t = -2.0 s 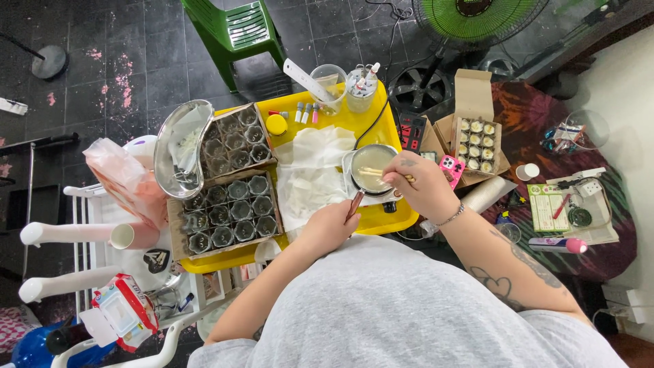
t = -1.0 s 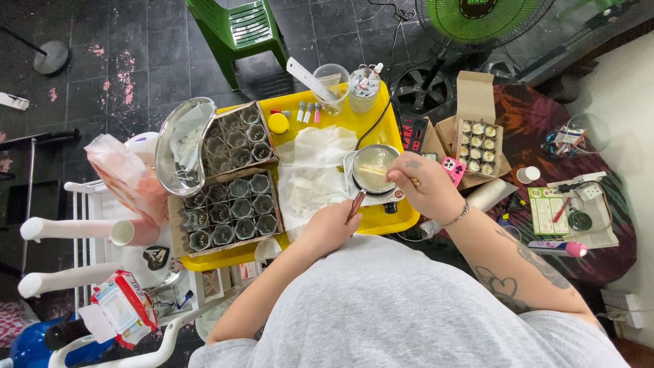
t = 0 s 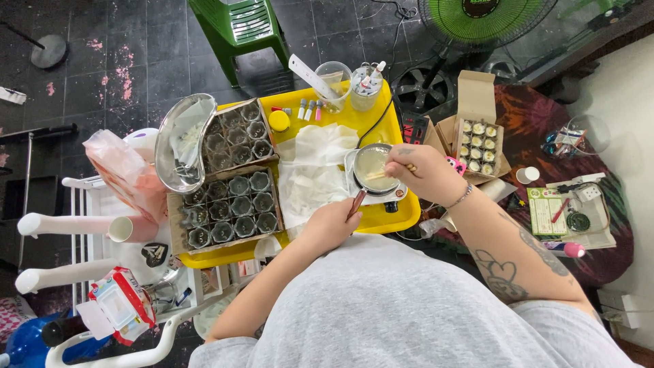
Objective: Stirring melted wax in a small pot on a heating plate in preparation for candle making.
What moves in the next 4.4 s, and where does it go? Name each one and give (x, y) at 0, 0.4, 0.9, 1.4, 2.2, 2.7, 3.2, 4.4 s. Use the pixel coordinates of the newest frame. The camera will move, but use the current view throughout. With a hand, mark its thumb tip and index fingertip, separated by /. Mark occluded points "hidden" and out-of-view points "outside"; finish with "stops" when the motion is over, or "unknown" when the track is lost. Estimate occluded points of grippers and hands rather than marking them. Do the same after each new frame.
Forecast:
pair of wooden chopsticks: (390, 172) (414, 155) (405, 169) (393, 158) (383, 161) (404, 179) (409, 172) (421, 156)
right hand: (385, 171)/(390, 171) (407, 146)/(411, 147) (405, 156)/(406, 163) (392, 153)/(394, 157) (381, 172)/(384, 165) (394, 181)/(399, 177) (402, 172)/(406, 171) (466, 128)/(450, 138)

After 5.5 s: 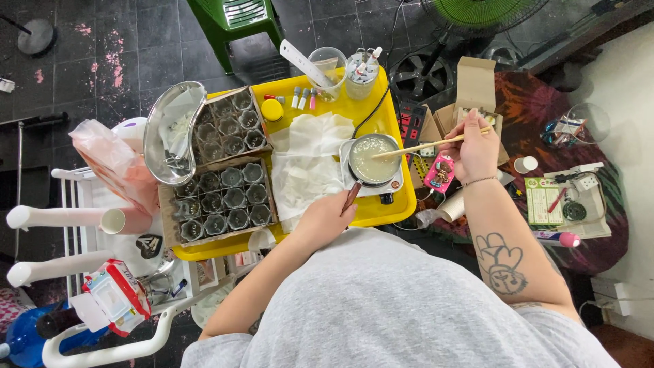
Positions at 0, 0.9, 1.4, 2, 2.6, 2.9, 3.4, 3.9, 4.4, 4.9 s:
pair of wooden chopsticks: (430, 144) (437, 153) (428, 144) (457, 149) (438, 143) (438, 150) (432, 151) (449, 151) (431, 150) (463, 146)
right hand: (476, 110)/(462, 128) (481, 123)/(469, 130) (501, 113)/(472, 121) (513, 121)/(496, 128) (482, 118)/(477, 121) (471, 129)/(476, 131) (481, 131)/(470, 140) (503, 126)/(490, 145) (482, 127)/(469, 144) (530, 118)/(507, 142)

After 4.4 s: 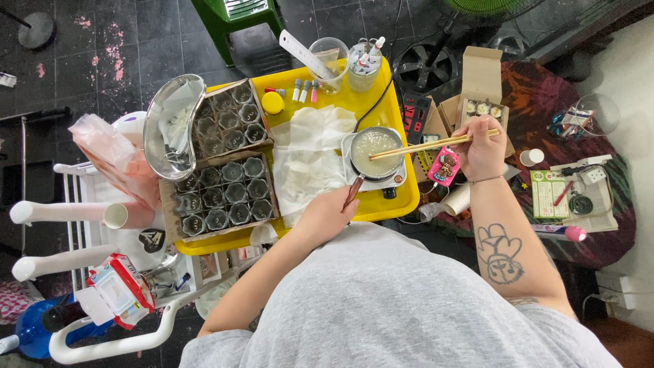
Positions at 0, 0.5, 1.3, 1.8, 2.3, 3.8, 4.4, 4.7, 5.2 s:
pair of wooden chopsticks: (433, 144) (466, 139) (448, 143) (430, 149) (437, 141) (482, 147) (448, 153) (401, 173) (395, 170)
right hand: (486, 120)/(472, 137) (536, 110)/(511, 135) (520, 114)/(499, 135) (492, 119)/(475, 139) (509, 109)/(488, 131) (560, 110)/(531, 144) (513, 172)/(482, 166) (405, 237)/(403, 214) (411, 221)/(396, 205)

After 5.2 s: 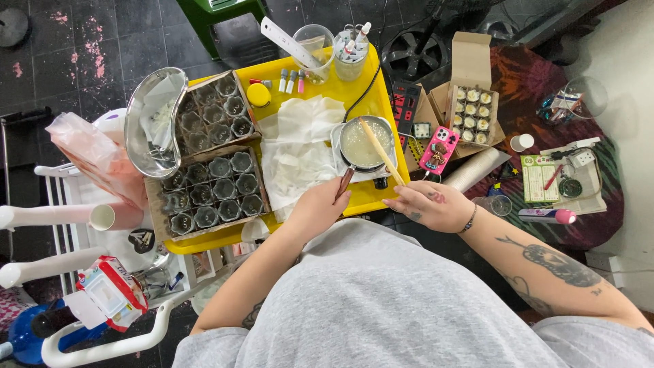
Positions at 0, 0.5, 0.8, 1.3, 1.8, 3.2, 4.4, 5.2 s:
pair of wooden chopsticks: (386, 159) (378, 163) (390, 180) (414, 196) (432, 176) (444, 174) (363, 182) (406, 174)
right hand: (404, 210)/(388, 195) (400, 214)/(386, 203) (420, 226)/(401, 217) (441, 234)/(428, 233) (464, 181)/(464, 176) (481, 175)/(482, 173) (383, 224)/(356, 217) (423, 200)/(398, 190)

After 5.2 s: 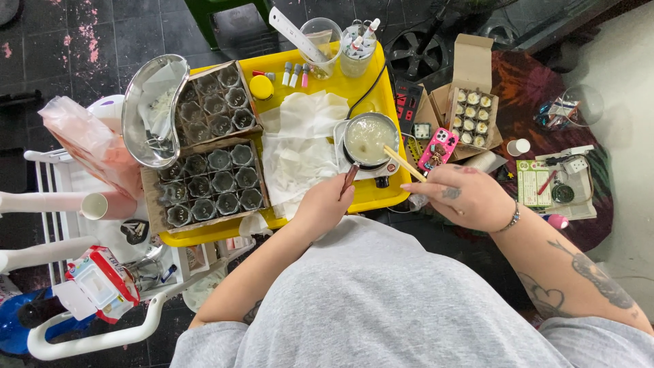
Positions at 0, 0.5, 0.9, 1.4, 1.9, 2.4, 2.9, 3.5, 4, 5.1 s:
pair of wooden chopsticks: (414, 172) (417, 171) (398, 157) (433, 132) (420, 124) (409, 156) (410, 146) (390, 132) (395, 147) (388, 155)
right hand: (430, 199)/(406, 188) (424, 188)/(400, 173) (403, 161)/(385, 149) (449, 117)/(431, 108) (435, 112)/(418, 106) (425, 140)/(411, 129) (415, 136)/(400, 126) (391, 130)/(377, 121) (388, 135)/(386, 123) (381, 149)/(388, 154)

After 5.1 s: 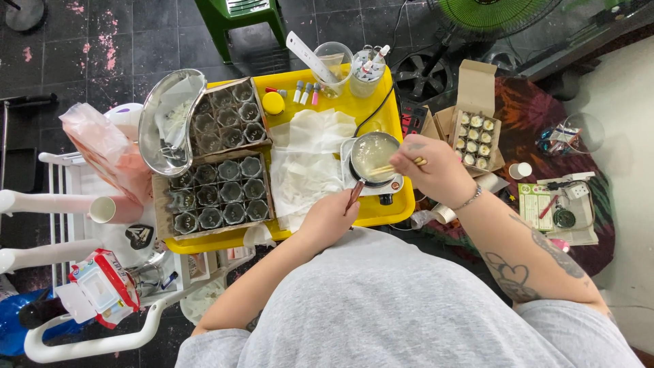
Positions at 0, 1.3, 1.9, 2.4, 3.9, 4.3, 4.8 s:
pair of wooden chopsticks: (396, 167) (406, 165) (406, 160) (398, 149) (405, 162) (392, 159) (396, 169)
right hand: (390, 161)/(396, 166) (393, 155)/(406, 159) (392, 157)/(396, 156) (392, 153)/(393, 150) (393, 156)/(402, 160) (389, 162)/(390, 159) (390, 163)/(394, 164)

